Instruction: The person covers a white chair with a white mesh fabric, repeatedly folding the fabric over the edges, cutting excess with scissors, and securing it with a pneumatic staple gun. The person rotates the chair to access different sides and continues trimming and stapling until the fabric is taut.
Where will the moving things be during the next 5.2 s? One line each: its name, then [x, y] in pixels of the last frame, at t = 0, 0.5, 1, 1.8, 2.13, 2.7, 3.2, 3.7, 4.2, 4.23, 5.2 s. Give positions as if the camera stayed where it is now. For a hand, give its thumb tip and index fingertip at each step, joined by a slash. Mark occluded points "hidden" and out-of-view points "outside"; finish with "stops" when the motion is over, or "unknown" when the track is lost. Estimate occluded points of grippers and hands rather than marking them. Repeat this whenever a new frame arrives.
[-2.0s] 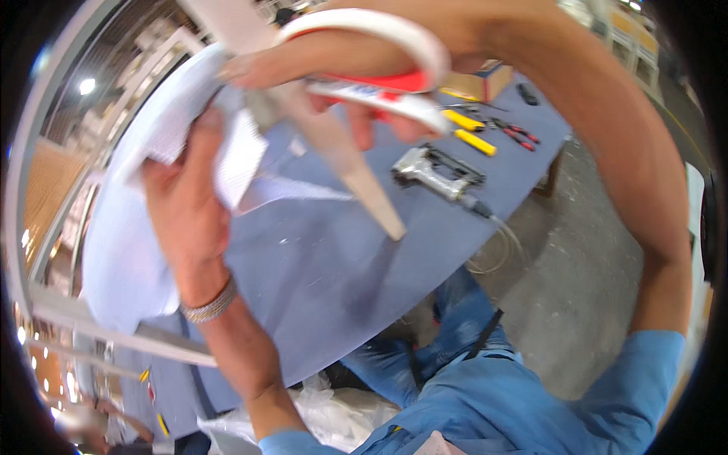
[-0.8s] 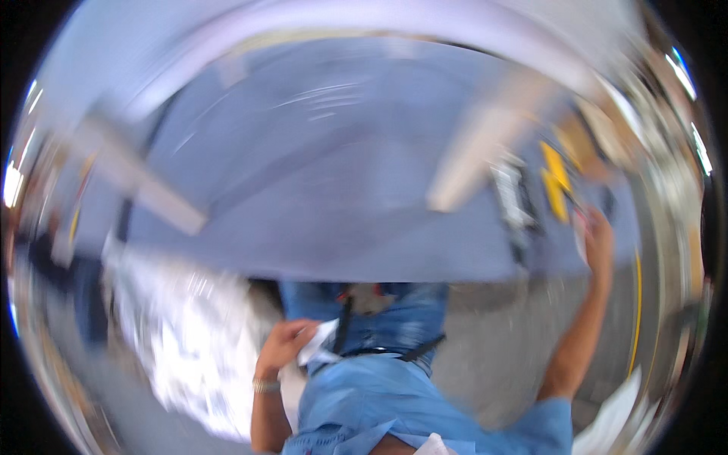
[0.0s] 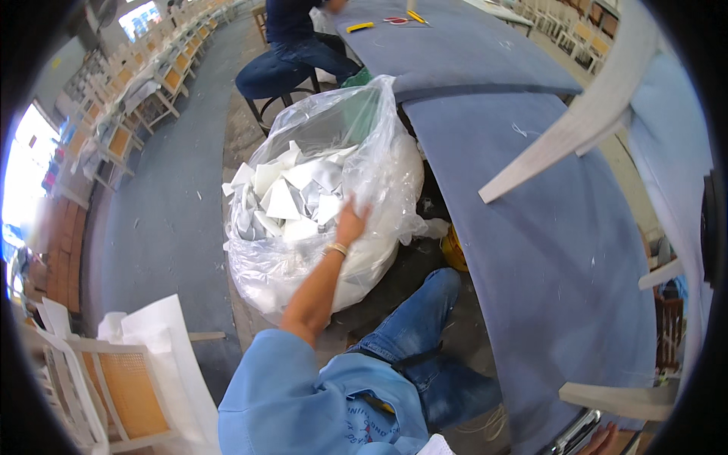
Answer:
white mesh seat fabric: [671, 171] [671, 171] [671, 171] [637, 157] [629, 154] [635, 203] [634, 197] [628, 183] [611, 190] [610, 188] [620, 136]
left hand: [371, 209]/[349, 193] [368, 249]/[355, 226] [490, 188]/[485, 139] unknown
right hand: [608, 429]/[616, 423] [619, 406]/[630, 413] unknown

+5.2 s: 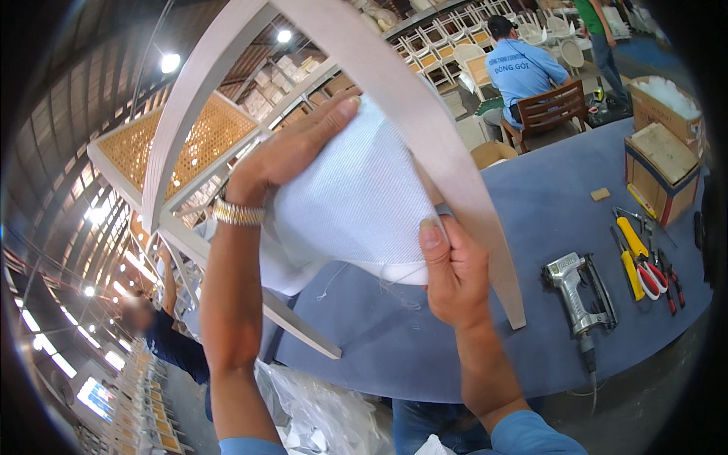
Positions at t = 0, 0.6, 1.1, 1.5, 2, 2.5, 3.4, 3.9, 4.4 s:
white mesh seat fabric: [347, 205] [391, 220] [414, 223] [416, 222] [390, 191] [396, 184] [399, 184] [288, 212] [282, 213]
left hand: [351, 110]/[351, 99] [414, 171]/[386, 99] [429, 164]/[386, 104] [424, 161]/[388, 114] [420, 227]/[360, 108] [433, 223]/[359, 109] [428, 205]/[385, 101] [423, 191]/[383, 96] [428, 190]/[381, 101]
right hand: [425, 229]/[420, 243] [421, 227]/[419, 229] [404, 239]/[415, 236] [415, 235]/[421, 252] [420, 236]/[412, 234] [433, 228]/[430, 203] [428, 206]/[428, 178] [484, 265]/[473, 252] [418, 176]/[472, 122]

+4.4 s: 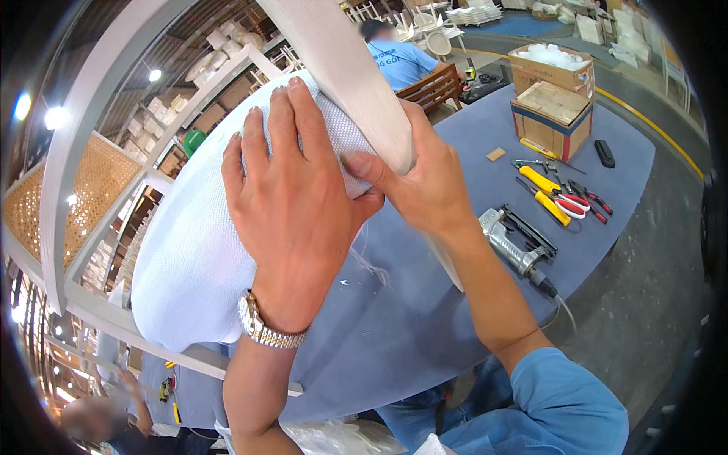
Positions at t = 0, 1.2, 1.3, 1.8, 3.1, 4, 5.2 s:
pneumatic staple gun: [515, 241] [512, 237] [498, 213] [499, 210] [456, 299] [394, 260] [395, 284]
white mesh seat fabric: [199, 245] [200, 243] [198, 241] [199, 240] [208, 247] [330, 161] [314, 208]
left hand: [353, 179]/[302, 86] [358, 181]/[296, 91] [361, 177]/[301, 86] [366, 184]/[302, 91] [350, 176]/[304, 83] [324, 178]/[335, 71] [356, 172]/[314, 89]
right hand: [348, 161]/[385, 103] [494, 252]/[498, 231] [504, 228]/[507, 211] [489, 257]/[481, 178] [471, 309]/[432, 283] [409, 244]/[374, 228] [419, 272]/[381, 253]

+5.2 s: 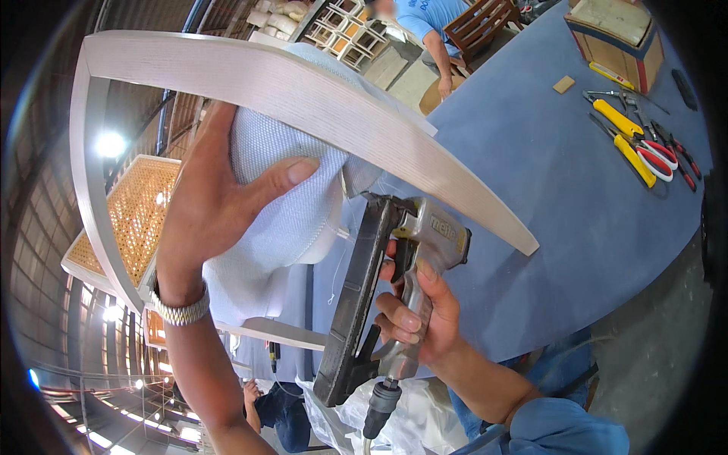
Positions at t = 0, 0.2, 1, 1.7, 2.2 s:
pneumatic staple gun: [392, 284] [386, 278] [348, 248] [350, 240] [371, 247]
white mesh seat fabric: [279, 222] [286, 221] [283, 146] [287, 133] [298, 180]
left hand: [312, 174]/[257, 93] [332, 161]/[267, 85] [337, 143]/[274, 83] [345, 131]/[270, 75] [337, 100]/[260, 85]
right hand: [432, 265]/[387, 244] [420, 268]/[378, 240] [380, 245]/[357, 208] [381, 232]/[363, 202] [393, 242]/[378, 209]

